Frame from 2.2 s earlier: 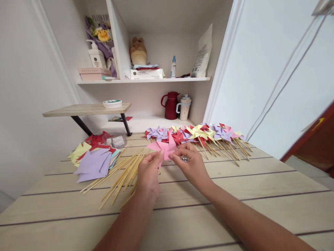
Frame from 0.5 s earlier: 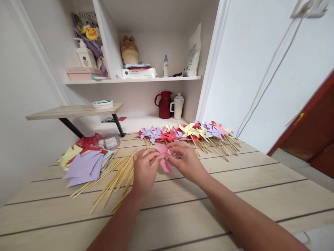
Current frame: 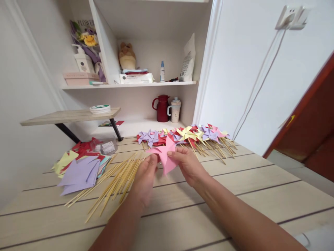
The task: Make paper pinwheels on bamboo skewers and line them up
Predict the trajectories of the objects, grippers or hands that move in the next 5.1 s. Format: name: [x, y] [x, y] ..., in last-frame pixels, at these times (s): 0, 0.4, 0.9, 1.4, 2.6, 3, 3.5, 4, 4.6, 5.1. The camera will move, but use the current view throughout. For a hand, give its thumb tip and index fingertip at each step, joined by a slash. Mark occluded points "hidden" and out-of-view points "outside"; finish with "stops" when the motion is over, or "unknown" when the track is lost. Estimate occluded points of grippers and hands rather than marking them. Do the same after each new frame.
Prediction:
pink paper pinwheel: [164, 153] [164, 157] [162, 157] [148, 156] [155, 155] [155, 156] [154, 157] [150, 154] [160, 157] [160, 158]
left hand: [156, 152]/[164, 151] [164, 157]/[164, 154] [163, 157]/[162, 158] [146, 152]/[146, 154] [155, 154]/[154, 156] [155, 156]/[155, 158] [155, 155]/[155, 156] [150, 153]/[149, 156] [159, 158]/[159, 163] [160, 159]/[159, 163]
right hand: [167, 153]/[169, 157] [164, 156]/[169, 161] [163, 158]/[165, 161] [160, 165]/[161, 143] [159, 159]/[160, 164] [159, 160]/[162, 165] [158, 160]/[162, 163] [160, 157]/[164, 141] [158, 165]/[157, 163] [160, 163]/[160, 162]

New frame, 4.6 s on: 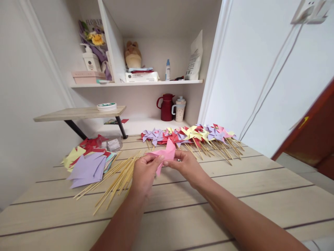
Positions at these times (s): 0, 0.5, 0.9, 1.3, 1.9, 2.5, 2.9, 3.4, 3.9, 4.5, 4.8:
pink paper pinwheel: [166, 155] [165, 156] [167, 151] [167, 153] [170, 152] [168, 156] [168, 157] [155, 154] [157, 151] [150, 150] [145, 150]
left hand: [165, 156]/[164, 160] [165, 157]/[164, 161] [155, 148]/[160, 151] [166, 156]/[163, 156] [162, 158]/[163, 148] [164, 159]/[166, 157] [165, 159]/[169, 160] [155, 157]/[153, 160] [158, 154]/[156, 157] [152, 148]/[148, 150] [146, 150]/[143, 152]
right hand: [163, 162]/[162, 161] [166, 160]/[165, 160] [169, 153]/[168, 154] [167, 156]/[167, 157] [174, 151]/[172, 151] [170, 157]/[168, 157] [168, 157]/[168, 157] [180, 143]/[179, 139] [189, 137]/[186, 136] [185, 141]/[183, 144] [169, 169]/[166, 169]

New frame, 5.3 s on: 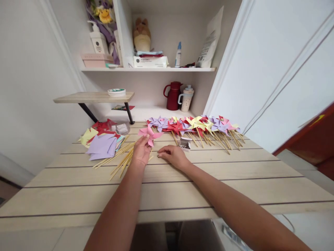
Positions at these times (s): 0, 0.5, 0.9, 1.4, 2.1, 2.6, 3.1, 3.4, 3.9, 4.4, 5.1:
pink paper pinwheel: [150, 135] [153, 136] [153, 136] [153, 136] [156, 137] [157, 137] [157, 138] [159, 139] stops
small metal thumbtack: [158, 157] [166, 167] [166, 167] [166, 167] [166, 167] [166, 167] [166, 167] [166, 168] [165, 168] [164, 168] hidden
left hand: [150, 135]/[148, 137] [155, 137]/[151, 139] [155, 136]/[151, 139] [155, 137]/[151, 138] [158, 138]/[153, 139] [159, 138]/[154, 141] [159, 139]/[155, 142] [160, 140]/[157, 142] [161, 140]/[158, 143] stops
right hand: [160, 155]/[158, 155] [162, 155]/[161, 157] [156, 157]/[155, 155] [164, 164]/[163, 165] [165, 162]/[163, 163] [170, 163]/[168, 165] [166, 168]/[165, 166] [166, 167]/[166, 168] [166, 168]/[165, 169] [166, 167]/[165, 169] [165, 171]/[164, 169]

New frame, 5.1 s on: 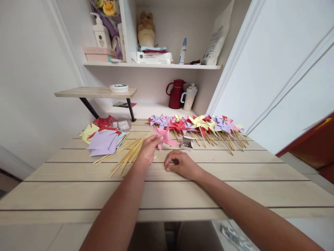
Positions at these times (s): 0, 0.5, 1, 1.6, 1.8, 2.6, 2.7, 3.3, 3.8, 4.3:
pink paper pinwheel: [163, 137] [166, 138] [165, 136] [160, 131] [162, 130] [168, 131] [168, 131] [169, 130] stops
left hand: [165, 138]/[162, 141] [167, 139]/[164, 141] [166, 137]/[161, 142] [163, 133]/[160, 138] [166, 134]/[163, 137] [170, 135]/[166, 134] [170, 134]/[167, 132] [171, 134]/[168, 132] [171, 133]/[168, 131] [171, 133]/[168, 128]
right hand: [166, 169]/[165, 167] [165, 168]/[166, 169] [179, 145]/[181, 147] [169, 137]/[169, 139] [169, 136]/[170, 139] [172, 137]/[173, 140] [172, 137]/[173, 140] [172, 137]/[172, 139] stops

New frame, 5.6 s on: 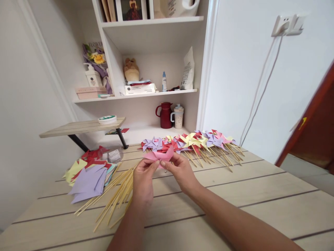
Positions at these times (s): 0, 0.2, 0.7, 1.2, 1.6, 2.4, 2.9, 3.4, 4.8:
pink paper pinwheel: [160, 157] [160, 157] [163, 158] [162, 157] [163, 156] [164, 157] [165, 157] [166, 157] [175, 160]
left hand: [160, 161]/[155, 163] [160, 161]/[155, 161] [162, 160]/[159, 160] [162, 160]/[160, 161] [160, 161]/[159, 158] [161, 161]/[160, 158] [162, 162]/[161, 159] [163, 162]/[162, 165] [162, 167]/[167, 164]
right hand: [161, 162]/[159, 158] [161, 161]/[161, 158] [163, 161]/[163, 159] [162, 161]/[163, 161] [163, 161]/[165, 160] [163, 161]/[165, 158] [164, 161]/[166, 158] [165, 161]/[169, 159] [168, 164]/[176, 164]

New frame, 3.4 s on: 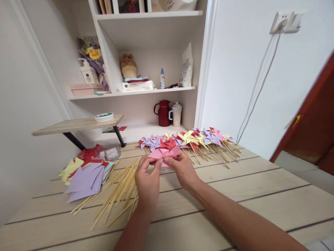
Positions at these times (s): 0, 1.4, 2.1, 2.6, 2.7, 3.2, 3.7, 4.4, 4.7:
pink paper pinwheel: [164, 154] [173, 157] [174, 160] [167, 156] [167, 155] [167, 156] [168, 157] [167, 158] [168, 163]
left hand: [161, 159]/[160, 163] [160, 164]/[165, 161] [160, 165]/[166, 164] [159, 160]/[155, 156] [159, 160]/[157, 157] [161, 160]/[161, 160] stops
right hand: [163, 158]/[167, 157] [166, 161]/[174, 161] [167, 162]/[168, 161] [166, 158]/[169, 161] [167, 157]/[169, 160] [166, 159]/[168, 161] [167, 158]/[167, 158] [166, 160]/[168, 161] [166, 162]/[169, 168]

